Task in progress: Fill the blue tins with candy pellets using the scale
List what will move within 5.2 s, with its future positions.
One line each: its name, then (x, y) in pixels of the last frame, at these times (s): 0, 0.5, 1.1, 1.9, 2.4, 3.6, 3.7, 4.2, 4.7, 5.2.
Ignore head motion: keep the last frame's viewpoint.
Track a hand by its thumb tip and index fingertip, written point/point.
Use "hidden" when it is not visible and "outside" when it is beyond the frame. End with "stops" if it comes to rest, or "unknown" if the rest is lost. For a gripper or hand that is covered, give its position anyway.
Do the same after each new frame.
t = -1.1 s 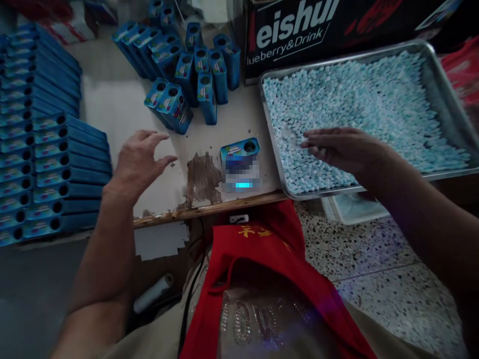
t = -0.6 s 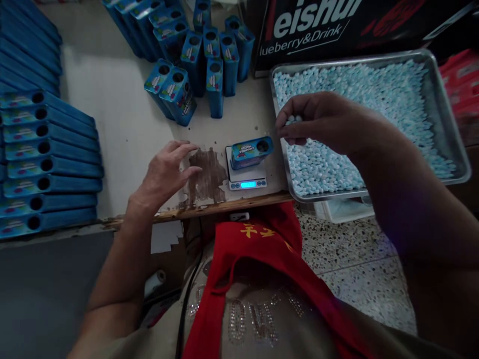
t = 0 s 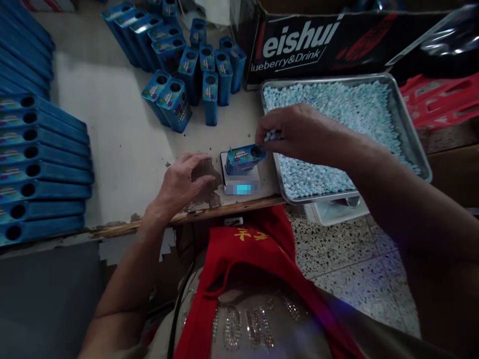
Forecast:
small handful of pale blue candy pellets: (272, 135) (266, 144) (264, 144) (284, 141) hidden hidden hidden hidden hidden hidden
single pale blue candy pellet: hidden hidden hidden hidden hidden hidden hidden hidden (257, 149) (237, 152)
left hand: (210, 176)/(213, 158) (204, 176)/(207, 159) (202, 177)/(204, 162) (216, 151)/(214, 150) (248, 147)/(246, 149) (222, 156)/(217, 157) (224, 158)/(218, 156) (232, 176)/(226, 156) (218, 175)/(212, 158) (217, 153)/(212, 153)
right hand: (269, 144)/(257, 150) (265, 149)/(252, 155) (264, 150)/(250, 154) (260, 146)/(257, 148) (293, 143)/(289, 147) (305, 168)/(300, 166) (304, 168)/(300, 166) (297, 161)/(289, 159) (261, 151)/(247, 154) (295, 170)/(287, 157)

